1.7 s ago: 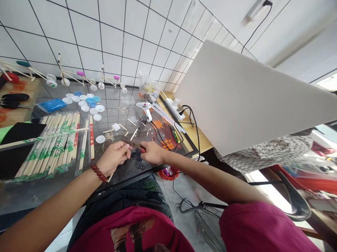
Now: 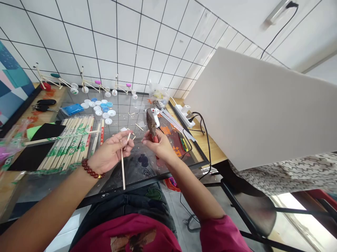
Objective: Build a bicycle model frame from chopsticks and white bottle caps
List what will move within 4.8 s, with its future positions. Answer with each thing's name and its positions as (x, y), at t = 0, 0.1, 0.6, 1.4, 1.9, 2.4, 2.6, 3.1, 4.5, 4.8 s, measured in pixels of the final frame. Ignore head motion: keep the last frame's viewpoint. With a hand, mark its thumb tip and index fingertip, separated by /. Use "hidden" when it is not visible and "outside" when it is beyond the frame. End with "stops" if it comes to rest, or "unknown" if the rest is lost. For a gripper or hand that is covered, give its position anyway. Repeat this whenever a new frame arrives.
red-handled pliers: (152, 129) (149, 130) (136, 150) (142, 142) (150, 131) (150, 130) (167, 124) (128, 194) (151, 143) (150, 138)
long wooden chopstick: (123, 169) (128, 166) (128, 160) (132, 151) (131, 164) (134, 167) (144, 146) (141, 137) (136, 138) (140, 142)
short chopstick piece: (128, 139) (127, 140) (121, 136) (127, 139) (134, 147) (137, 152) (146, 141) hidden (132, 151) (134, 155)
left hand: (130, 140)/(131, 132) (133, 141)/(131, 132) (123, 135)/(122, 129) (132, 140)/(130, 137) (141, 150)/(137, 146) (144, 155)/(141, 154) (143, 154)/(141, 152) unknown
right hand: (142, 142)/(145, 137) (139, 145)/(143, 141) (129, 166)/(134, 159) (128, 158)/(137, 152) (136, 144)/(143, 137) (136, 143)/(144, 137) (149, 133)/(157, 130) (135, 168)/(134, 174) (136, 148)/(142, 144) (133, 149)/(142, 144)

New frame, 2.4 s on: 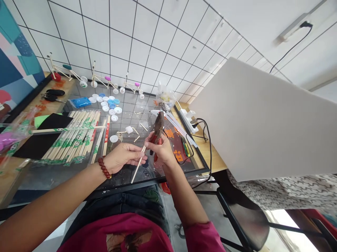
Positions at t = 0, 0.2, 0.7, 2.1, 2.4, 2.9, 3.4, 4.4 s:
red-handled pliers: (157, 131) (176, 127) (130, 192) (157, 144) (156, 139) (156, 142) (154, 136) (150, 139)
long wooden chopstick: (138, 166) (149, 146) (148, 137) (142, 137) (145, 141) (146, 141) (127, 129) (129, 132)
short chopstick piece: (142, 152) (152, 141) hidden (137, 150) (138, 154) (140, 155) (133, 142) (135, 141)
right hand: (143, 143)/(150, 137) (157, 134)/(164, 132) (138, 167)/(138, 173) (142, 147)/(147, 144) (139, 148)/(147, 144) (138, 148)/(147, 144) (139, 145)/(148, 139) (138, 146)/(144, 142)

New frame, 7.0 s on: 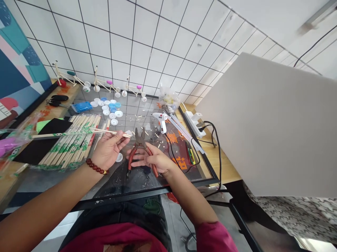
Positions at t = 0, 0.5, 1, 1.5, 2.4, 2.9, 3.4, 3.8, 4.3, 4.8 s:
red-handled pliers: (140, 147) (142, 148) (142, 149) (142, 148) (152, 140) (150, 140) (152, 144) (144, 140) (147, 142) (147, 144)
long wooden chopstick: (111, 132) (115, 128) (115, 129) (118, 130) (125, 136) (128, 134) (123, 130) (123, 128) (126, 131) (129, 137)
short chopstick piece: (125, 136) (130, 132) (132, 135) (132, 137) (140, 147) (140, 146) (130, 142) (127, 143) (125, 144) (125, 150)
left hand: (127, 130)/(119, 136) (135, 127)/(127, 130) (136, 133)/(131, 133) (137, 131)/(129, 134) (145, 143)/(138, 143) (143, 141)/(137, 142) (136, 136)/(132, 137) (136, 138)/(133, 138) (131, 142)/(132, 142) (136, 147)/(134, 145)
right hand: (143, 165)/(134, 147) (145, 166)/(139, 149) (144, 166)/(138, 148) (141, 163)/(139, 153) (143, 148)/(147, 143) (142, 152)/(145, 146) (152, 145)/(145, 143) (153, 154)/(142, 142) (158, 161)/(147, 153) (157, 166)/(144, 159)

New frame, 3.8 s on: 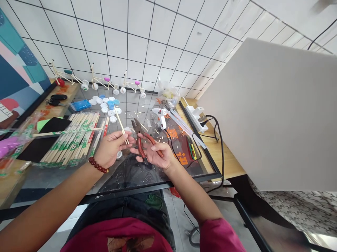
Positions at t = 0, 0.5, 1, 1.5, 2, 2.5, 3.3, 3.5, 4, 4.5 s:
red-handled pliers: (142, 137) (145, 138) (145, 140) (142, 150) (143, 147) (139, 143) (141, 142) (142, 142) (144, 139) (144, 142)
long wooden chopstick: (121, 125) (123, 128) (127, 133) (131, 140) (131, 139) (128, 134) (131, 133) (131, 133) (135, 127) (137, 130)
short chopstick piece: (125, 139) (123, 141) (124, 147) (123, 156) (123, 156) (121, 153) (124, 153) (124, 152) hidden hidden
left hand: (134, 134)/(131, 135) (130, 139)/(130, 139) (134, 144)/(132, 142) (137, 153)/(133, 152) (137, 152)/(131, 154) (137, 145)/(130, 151) (136, 144)/(131, 150) (135, 144)/(131, 150) (133, 141)/(132, 148) (133, 144)/(130, 152)
right hand: (151, 150)/(140, 138) (157, 157)/(145, 149) (156, 161)/(142, 155) (157, 172)/(140, 165) (157, 164)/(152, 157) (152, 160)/(150, 158) (153, 157)/(148, 156) (153, 154)/(150, 153) (152, 149)/(148, 142) (150, 154)/(150, 150)

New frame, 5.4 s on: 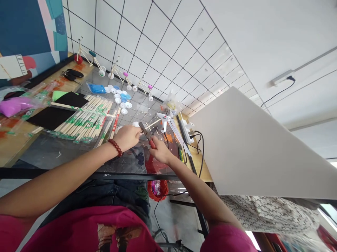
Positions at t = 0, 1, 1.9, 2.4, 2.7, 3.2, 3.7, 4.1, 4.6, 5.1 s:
red-handled pliers: (148, 137) (154, 134) (158, 144) (157, 143) (158, 142) (169, 147) stops
long wooden chopstick: (151, 126) hidden hidden (135, 140) (144, 140) (142, 141) stops
short chopstick piece: hidden hidden hidden hidden hidden (150, 134) (142, 129) (136, 126) (131, 122) (139, 114)
short chopstick piece: hidden hidden hidden hidden hidden (152, 135) (143, 130) (137, 127) (131, 124) (140, 115)
right hand: (150, 150)/(152, 146) (155, 144)/(157, 139) (157, 151)/(163, 145) (159, 147)/(162, 145) (158, 147)/(162, 145) (159, 138)/(160, 130) (149, 131)/(145, 128) (148, 133)/(142, 131) (146, 133)/(141, 132) (148, 131)/(143, 126)

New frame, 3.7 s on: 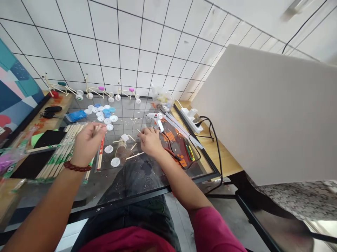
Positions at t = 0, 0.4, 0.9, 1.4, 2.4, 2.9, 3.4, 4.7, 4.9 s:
short chopstick piece: (126, 144) (123, 141) (119, 138) (119, 129) (129, 145) (130, 146) (125, 139) (120, 138) (106, 127)
short chopstick piece: (128, 145) (124, 142) (120, 140) (121, 129) (131, 145) (132, 146) (127, 139) (122, 141) (107, 129)
left hand: (106, 129)/(104, 129) (126, 140)/(119, 135) (127, 140)/(120, 139) (126, 133)/(125, 131) (138, 141)/(139, 141) (141, 143)/(137, 144) (130, 135)/(131, 136) (127, 133)/(121, 137) (113, 128)/(111, 129)
right hand: (142, 140)/(137, 138) (141, 142)/(136, 142) (139, 144)/(134, 143) (140, 140)/(134, 137) (125, 156)/(127, 136) (128, 155)/(127, 137) (129, 149)/(132, 131) (131, 154)/(132, 154) (138, 156)/(137, 156)

